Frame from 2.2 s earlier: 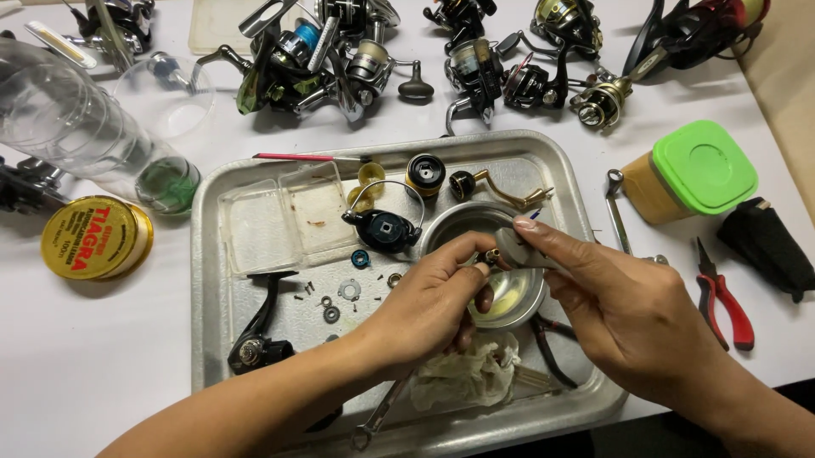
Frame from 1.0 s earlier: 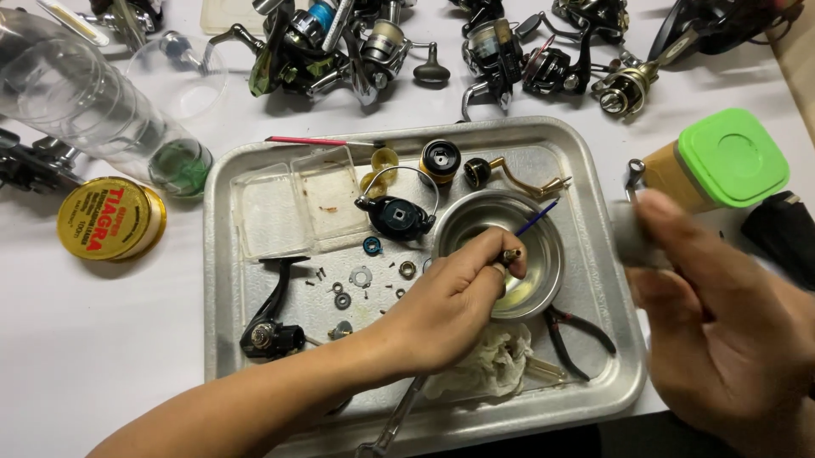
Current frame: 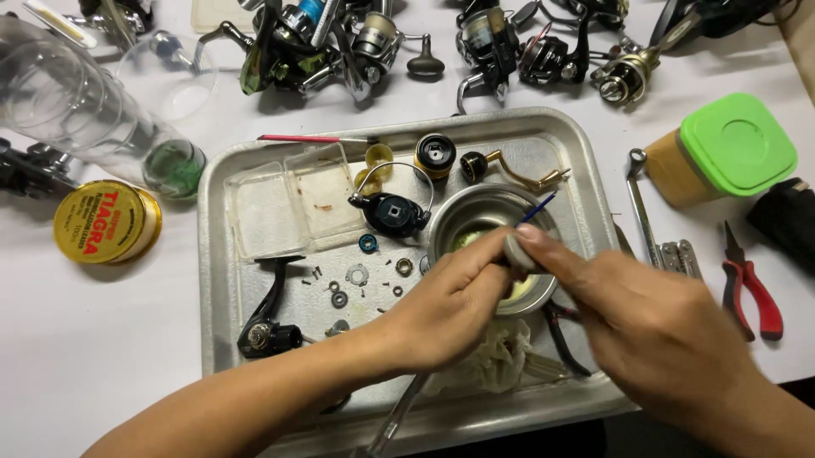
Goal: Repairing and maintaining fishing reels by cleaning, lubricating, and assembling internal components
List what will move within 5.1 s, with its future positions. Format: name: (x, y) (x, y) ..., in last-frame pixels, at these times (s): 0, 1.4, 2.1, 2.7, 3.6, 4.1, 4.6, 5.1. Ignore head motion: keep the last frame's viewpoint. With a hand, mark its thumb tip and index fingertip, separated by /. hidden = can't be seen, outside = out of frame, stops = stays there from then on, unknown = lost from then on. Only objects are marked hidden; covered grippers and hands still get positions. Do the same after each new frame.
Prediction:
adjustable steel wrench: (520, 254) (530, 251) (612, 230) (615, 241) (672, 228) (658, 228) (649, 230) (620, 242)
long offset ring spanner: (415, 385) (421, 383) (423, 377) (427, 384) (434, 360) (432, 353) (436, 355) (449, 357)
left hand: (497, 268)/(516, 277) (512, 268)/(533, 280) (518, 270)/(537, 275) (523, 264)/(539, 278) (527, 265)/(582, 249) (520, 257)/(581, 241) (525, 263)/(584, 254) (529, 279)/(555, 278)
right hand: (612, 277)/(589, 262) (605, 281)/(559, 233) (631, 275)/(625, 206) (644, 271)/(638, 211) (675, 261)/(662, 173) (661, 258)/(640, 174) (642, 265)/(629, 195) (648, 276)/(618, 207)

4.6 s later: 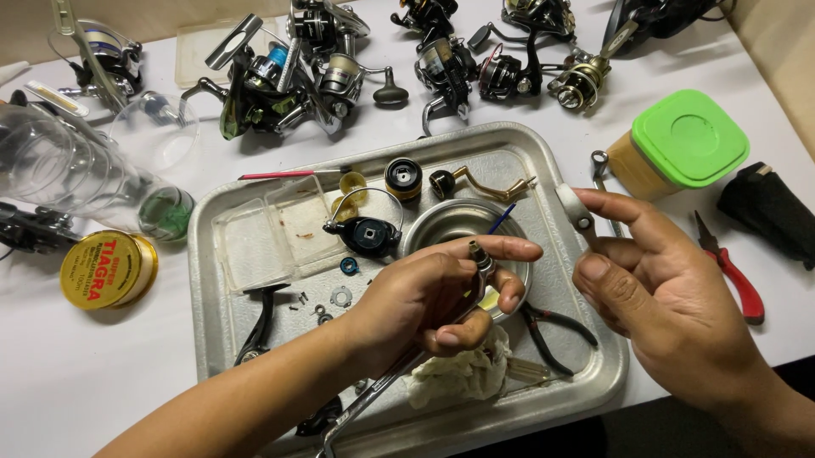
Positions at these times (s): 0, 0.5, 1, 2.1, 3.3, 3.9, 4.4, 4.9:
adjustable steel wrench: (586, 229) (550, 244) (567, 243) (526, 252) (593, 193) (591, 196) (595, 218) (595, 218)
long offset ring spanner: (402, 364) (416, 364) (407, 389) (406, 387) (410, 352) (403, 345) (417, 335) (463, 326)
small brass pinion gear with bearing: (479, 254) (487, 265) (491, 267) (491, 269) (453, 231) (434, 216) (428, 205) (448, 204)
left hand: (477, 270)/(534, 256) (485, 285)/(508, 282) (485, 281)/(515, 288) (484, 283)/(527, 277) (455, 255)/(483, 243) (439, 237)/(457, 217) (440, 219)/(457, 205) (455, 223)/(478, 192)
right hand: (587, 262)/(573, 198) (586, 272)/(553, 211) (582, 276)/(552, 225) (570, 278)/(541, 226) (612, 207)/(615, 193) (596, 222)/(603, 199) (544, 253)/(550, 255) (453, 318)/(478, 337)

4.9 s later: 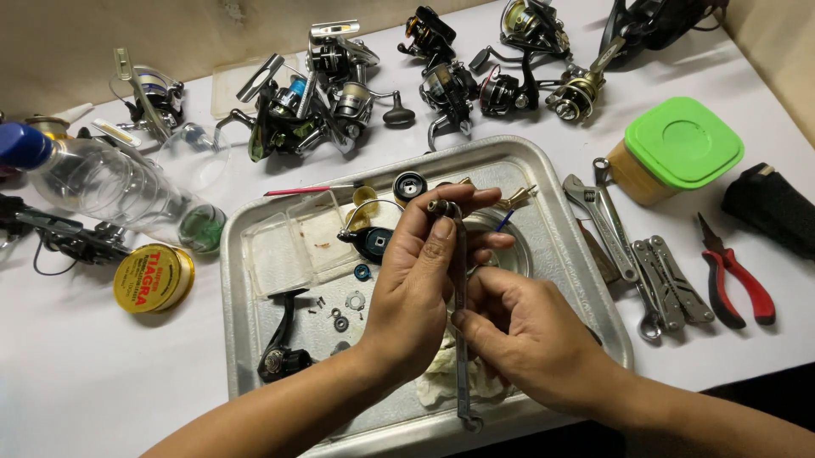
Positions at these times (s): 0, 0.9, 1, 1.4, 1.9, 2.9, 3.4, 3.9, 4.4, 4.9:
long offset ring spanner: (460, 318) (486, 307) (485, 307) (495, 303) (586, 297) (580, 247) (544, 185) stops
small brass pinion gear with bearing: (441, 207) (439, 228) (439, 229) (437, 226) (414, 264) (410, 290) (420, 281) (450, 247) (446, 250) (446, 255)
small blue-handled brush: (503, 223) (503, 223) (503, 223) (503, 223) (503, 223) (503, 223) (503, 223) (484, 246) (470, 267) (485, 253)
left hand: (447, 223)/(467, 197) (432, 245)/(430, 220) (433, 247)/(430, 222) (429, 248)/(424, 223) (405, 278)/(403, 253) (398, 307)/(396, 291) (405, 291)/(409, 277) (435, 253)/(435, 248) (432, 262)/(432, 255) (434, 267)/(435, 255)
right hand: (454, 314)/(477, 330) (494, 322)/(517, 332) (496, 322)/(519, 331) (504, 317)/(526, 326) (595, 293)/(619, 305) (618, 255)/(635, 269) (613, 233)/(621, 237) (498, 242)/(486, 205) (482, 264)/(487, 253) (488, 262)/(487, 254)

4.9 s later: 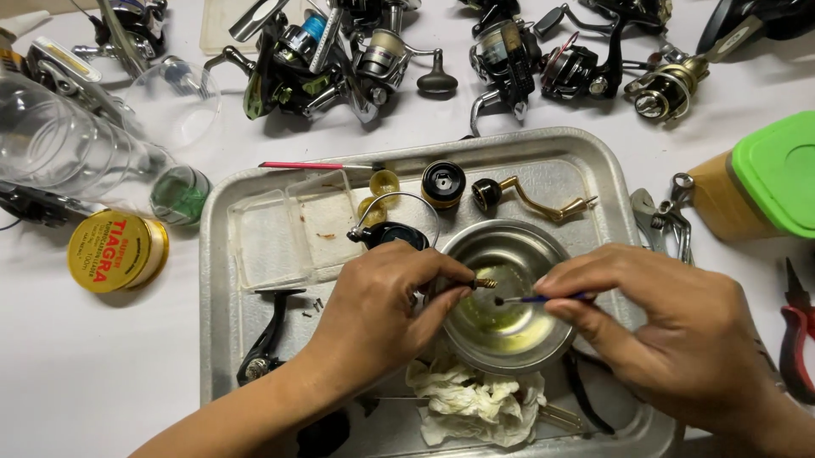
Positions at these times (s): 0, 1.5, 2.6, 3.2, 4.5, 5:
small brass pinion gear with bearing: (481, 282) (477, 286) (487, 304) (488, 302) (493, 307) (476, 284)
small blue-handled brush: (541, 299) (516, 310) (519, 298) (534, 292) (530, 274) (509, 307)
left hand: (464, 294)/(467, 280) (444, 301)/(455, 285) (446, 310)/(472, 297) (444, 310)/(469, 295) (452, 309)/(482, 294) (453, 289)/(463, 281)
right hand: (545, 314)/(544, 301) (530, 315)/(535, 299) (541, 294)/(551, 282) (550, 292)/(552, 280) (544, 276)/(552, 266) (519, 309)/(515, 298)

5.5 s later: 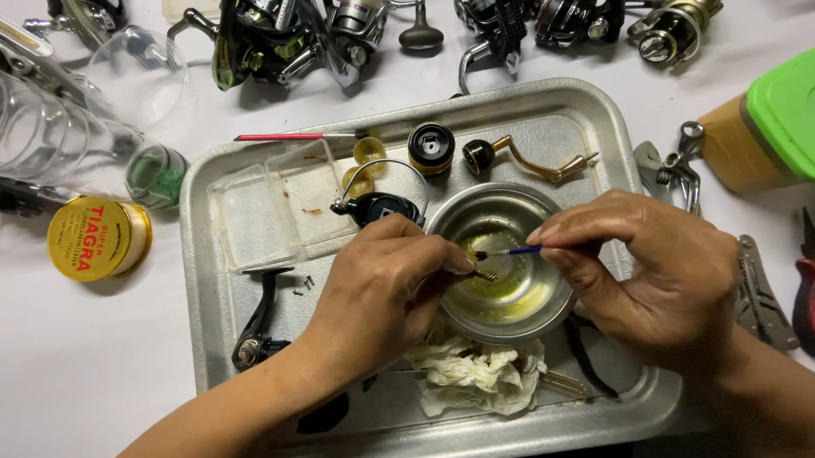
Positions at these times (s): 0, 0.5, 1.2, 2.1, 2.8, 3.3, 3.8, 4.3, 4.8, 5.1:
small brass pinion gear with bearing: (485, 274) (484, 272) (488, 277) (486, 275) (487, 274) (481, 272) (487, 276) (488, 277) (487, 275) (468, 255)
small blue-handled brush: (522, 251) (515, 262) (516, 267) (526, 253) (527, 264) (537, 269) (549, 274) (537, 259) (528, 252) (486, 260)
left hand: (446, 278)/(464, 268) (447, 276)/(464, 266) (459, 280)/(469, 272) (452, 276)/(463, 272) (474, 276)/(464, 282) (488, 285)/(480, 257) (478, 286)/(470, 264) (477, 285)/(473, 271) (479, 278)/(474, 267) (451, 260)/(458, 250)
right hand: (545, 259)/(551, 242) (539, 273)/(540, 263) (541, 271)/(541, 262) (540, 246)/(544, 232) (507, 284)/(499, 262) (499, 281)/(499, 264) (594, 272)/(590, 254) (561, 264)/(554, 257) (545, 260)/(541, 252) (511, 272)/(501, 259)

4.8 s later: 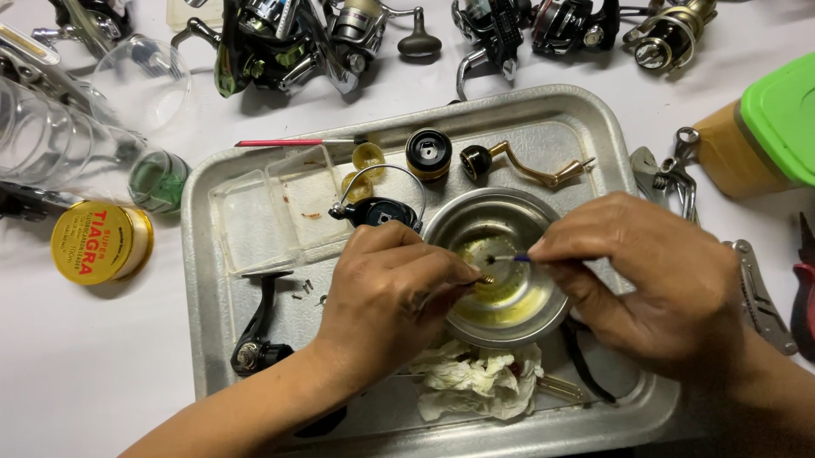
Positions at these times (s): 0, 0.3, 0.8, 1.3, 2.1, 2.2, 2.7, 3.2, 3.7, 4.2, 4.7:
small brass pinion gear with bearing: (484, 280) (465, 260) (470, 264) (483, 280) (484, 284) (486, 282) (487, 278) (486, 278) (487, 271) (483, 294) (483, 301)
small blue-handled brush: (522, 257) (482, 265) (535, 260) (513, 275) (513, 285) (518, 269) (525, 268) (532, 254) (552, 221) (517, 218) (517, 218)
left hand: (475, 282)/(470, 272) (448, 264)/(455, 254) (452, 270)/(457, 260) (454, 289)/(464, 274) (461, 281)/(462, 280) (462, 279)/(462, 279) (460, 290)/(463, 277) (462, 290)/(461, 274) (455, 280)/(463, 264) (488, 314)/(483, 289) (491, 315)/(482, 295)
right hand: (539, 265)/(536, 257) (507, 276)/(496, 264) (553, 251)/(541, 245) (539, 278)/(531, 268) (538, 282)/(527, 275) (540, 267)/(530, 260) (544, 272)/(538, 261) (555, 251)/(549, 240) (504, 279)/(511, 237) (507, 280)/(496, 266) (513, 286)/(498, 275)

